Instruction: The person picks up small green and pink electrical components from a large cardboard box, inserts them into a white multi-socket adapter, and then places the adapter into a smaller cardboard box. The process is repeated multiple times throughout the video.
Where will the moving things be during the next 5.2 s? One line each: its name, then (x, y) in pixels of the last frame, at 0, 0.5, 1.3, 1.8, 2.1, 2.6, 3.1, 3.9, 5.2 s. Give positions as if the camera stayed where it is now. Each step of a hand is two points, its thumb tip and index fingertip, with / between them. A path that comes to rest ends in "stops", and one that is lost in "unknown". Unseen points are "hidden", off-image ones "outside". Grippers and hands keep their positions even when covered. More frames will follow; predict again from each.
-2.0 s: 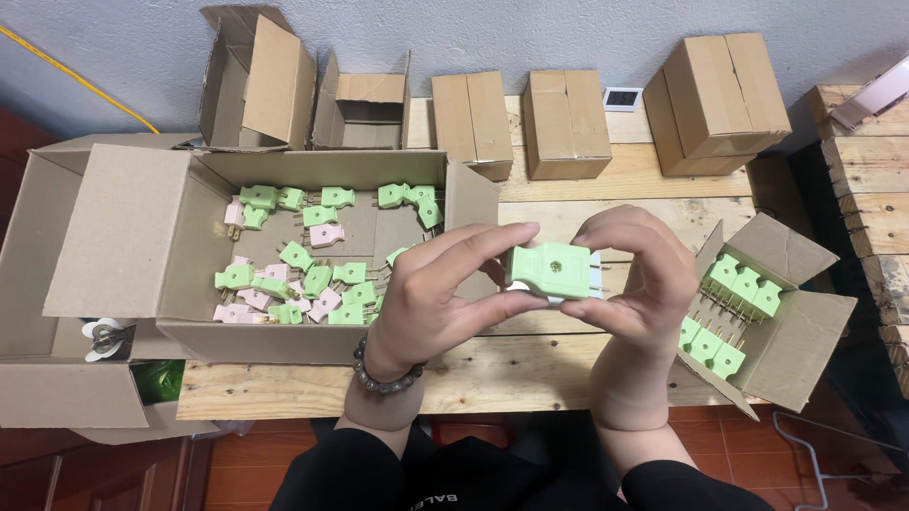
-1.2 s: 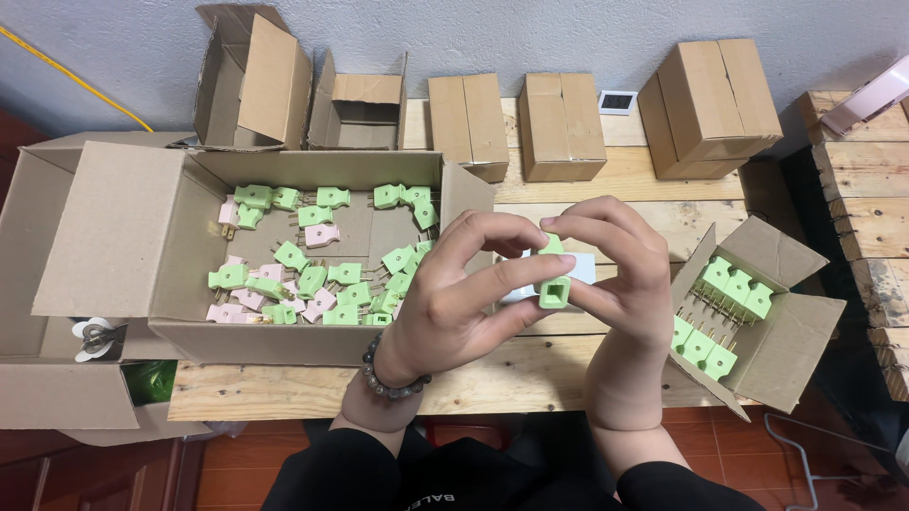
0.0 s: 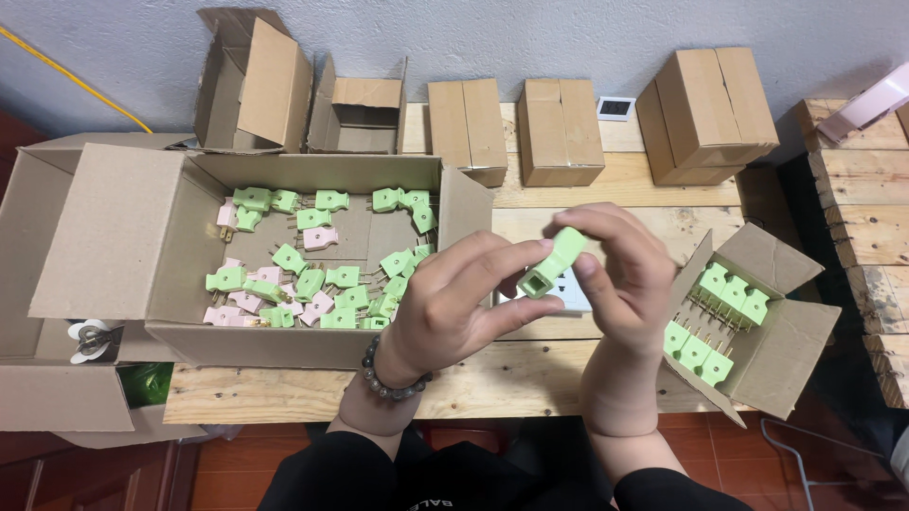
light green electrical plug: (554, 261) (549, 281) (572, 282) (575, 261) (564, 264) (549, 260) (530, 277) hidden (538, 254)
left hand: (555, 306)/(542, 247) (518, 297)/(524, 259) (543, 300)/(566, 258) (543, 285)/(561, 237) (529, 278)/(541, 248) (529, 285)/(529, 242) (515, 306)/(523, 268) (546, 265)/(545, 254) (519, 257)/(549, 266)
right hand: (575, 255)/(556, 221) (552, 309)/(568, 246) (542, 309)/(593, 258) (558, 281)/(599, 246) (566, 270)/(582, 272) (529, 274)/(562, 226) (525, 285)/(541, 244) (574, 270)/(569, 246) (574, 272)/(562, 252)

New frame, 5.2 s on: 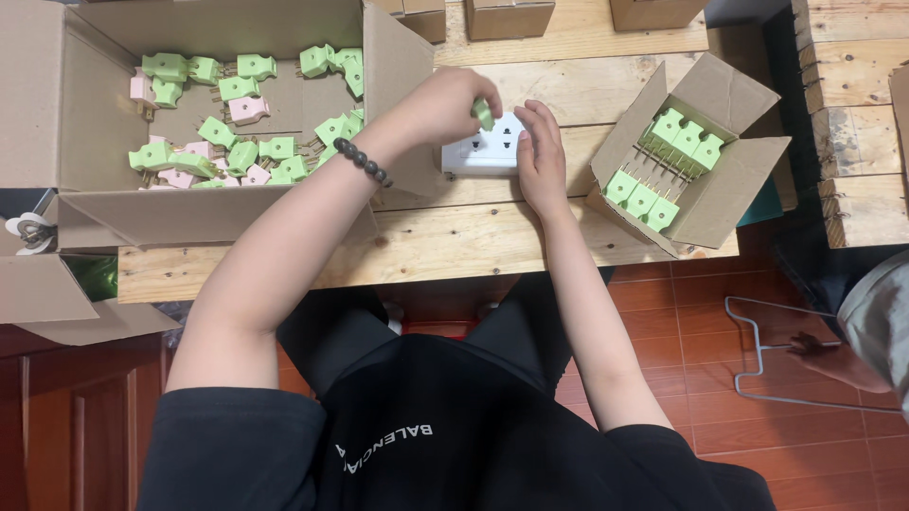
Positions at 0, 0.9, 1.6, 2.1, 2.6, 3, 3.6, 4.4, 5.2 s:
light green electrical plug: (483, 114) hidden (578, 64) (684, 159) (667, 179) (664, 184) (670, 183) (633, 190) (633, 190)
left hand: (462, 118)/(495, 128) (473, 138)/(481, 120) (577, 87)/(583, 93) (672, 176)/(667, 152) (649, 168)/(648, 168) (645, 169)/(647, 172) (654, 159)/(655, 169) (560, 175)/(576, 158) (447, 155)/(466, 118)
right hand: (523, 135)/(512, 115) (522, 138)/(513, 115) (526, 136)/(519, 117) (532, 138)/(525, 131) (528, 140)/(521, 119) (521, 144)/(517, 120) (525, 142)/(519, 119) (527, 139)/(519, 118) (548, 246)/(652, 262)

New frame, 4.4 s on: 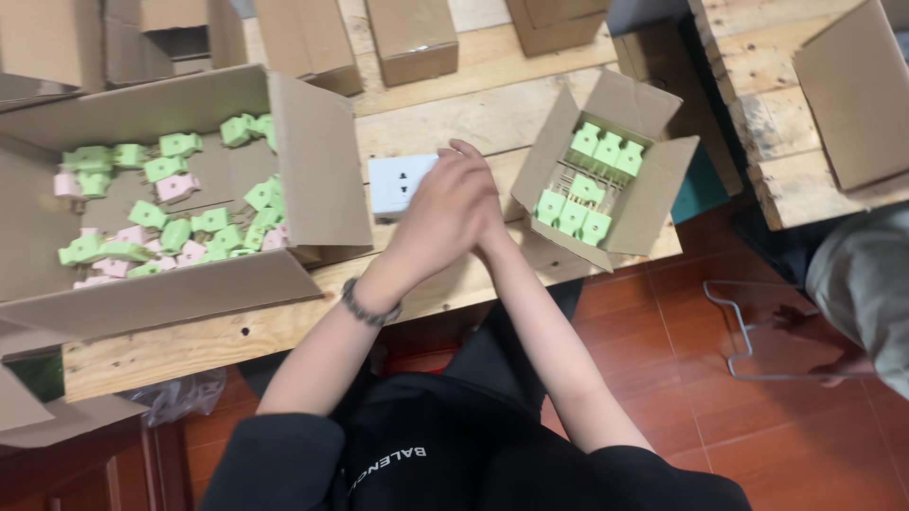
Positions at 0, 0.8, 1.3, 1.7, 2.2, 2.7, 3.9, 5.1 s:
small cardboard box of green plugs: (601, 173) (601, 173) (593, 175) (595, 186) (586, 225) (464, 256) (424, 261) (445, 277)
left hand: (482, 206)/(494, 187) (376, 200)/(388, 161) (413, 322)/(422, 283) (422, 313)/(421, 281) (395, 329)/(387, 284) (359, 337)/(327, 282) (368, 299)/(333, 244) (350, 347)/(324, 314)
right hand: (452, 172)/(441, 153) (490, 274)/(590, 276) (495, 211)/(605, 257) (520, 232)/(630, 279) (551, 296)/(621, 263) (507, 316)/(508, 261) (459, 290)/(518, 227) (501, 301)/(503, 288)

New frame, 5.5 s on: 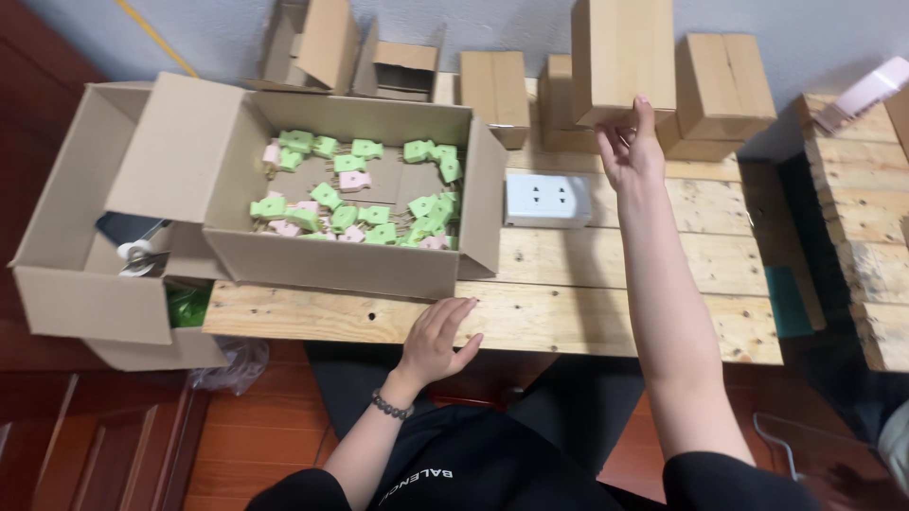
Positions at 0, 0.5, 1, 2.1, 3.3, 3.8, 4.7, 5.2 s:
small cardboard box of green plugs: (623, 57) (584, 69) (589, 78) stops
small empty cardboard box: (310, 44) (310, 44) (310, 44) outside (659, 299) (644, 290) (718, 267) (731, 251)
left hand: (481, 336)/(477, 300) (476, 327)/(475, 297) (470, 344)/(472, 340) outside (596, 324)/(627, 273) (562, 327)/(636, 270) (555, 340)/(572, 284) (552, 342)/(554, 309)
right hand: (633, 96)/(615, 122) (595, 95)/(601, 128) (541, 290)/(552, 305) (557, 298)/(563, 316) (659, 332)/(686, 272) (638, 361)/(676, 274) (646, 311)/(719, 304) (590, 284)/(633, 263)

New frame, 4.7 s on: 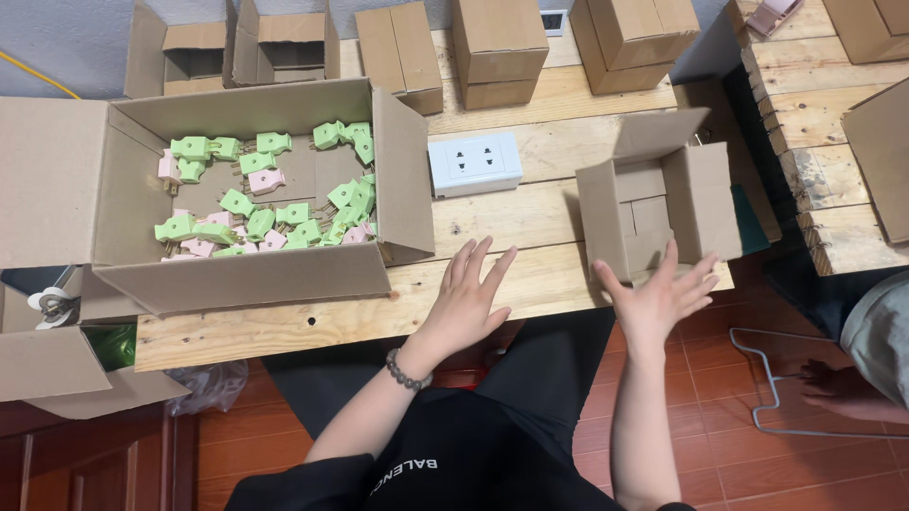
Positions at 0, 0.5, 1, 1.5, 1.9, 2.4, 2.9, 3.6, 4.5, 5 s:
small empty cardboard box: (655, 206) (668, 186) stops
light green electrical plug: hidden hidden hidden hidden hidden (389, 146) (421, 152) (468, 146) (458, 124) (461, 114)
left hand: (504, 310)/(511, 251) (502, 312)/(500, 278) (485, 328)/(494, 286) (397, 261)/(406, 244) (352, 197)/(368, 188) (383, 162)/(390, 139) (403, 181)/(408, 137) (439, 166)/(438, 115) (429, 118)/(434, 69) (459, 127)/(449, 59)
right hand: (591, 263)/(663, 242) (529, 248)/(566, 218) (534, 249)/(572, 218) (573, 260)/(606, 254) (551, 260)/(574, 249) outside/(189, 491) (344, 496)/(324, 483) (488, 177)/(501, 110) (469, 160)/(486, 112) (472, 137)/(482, 90)

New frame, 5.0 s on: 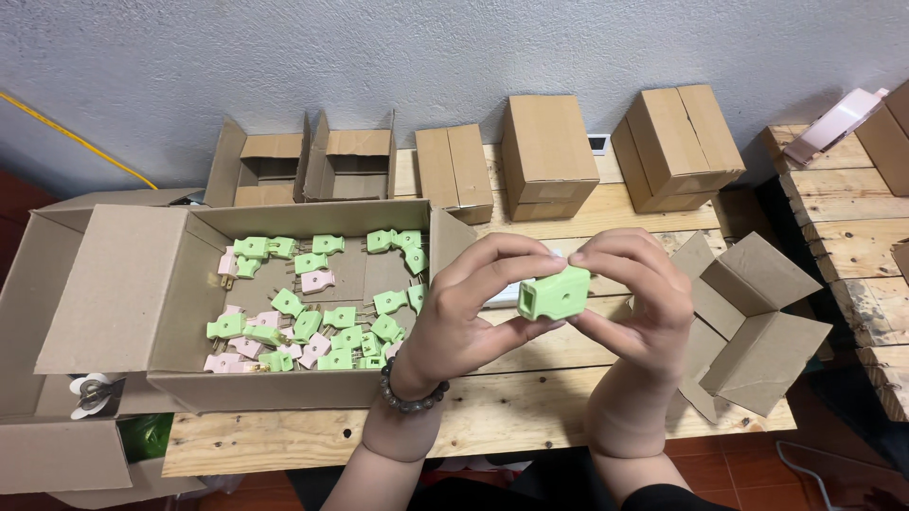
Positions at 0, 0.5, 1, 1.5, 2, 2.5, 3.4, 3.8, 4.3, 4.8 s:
light green electrical plug: (555, 294) (558, 287) (570, 298) (572, 300) (564, 294) (564, 309) (537, 300) (541, 290) (522, 281) hidden
left hand: (559, 316)/(559, 263) (558, 305)/(559, 257) (561, 332)/(543, 257) (553, 321)/(555, 270) (545, 307)/(551, 249) (568, 332)/(566, 274) (549, 324)/(545, 273) (534, 318)/(533, 274) (519, 294)/(515, 275) (505, 259)/(503, 264)
right hand: (557, 304)/(571, 263) (579, 325)/(606, 256) (581, 325)/(586, 283) (572, 325)/(593, 287) (566, 312)/(586, 286) (550, 295)/(558, 268) (541, 312)/(544, 262) (545, 308)/(549, 254) (556, 265)/(552, 247) (553, 261)/(540, 250)

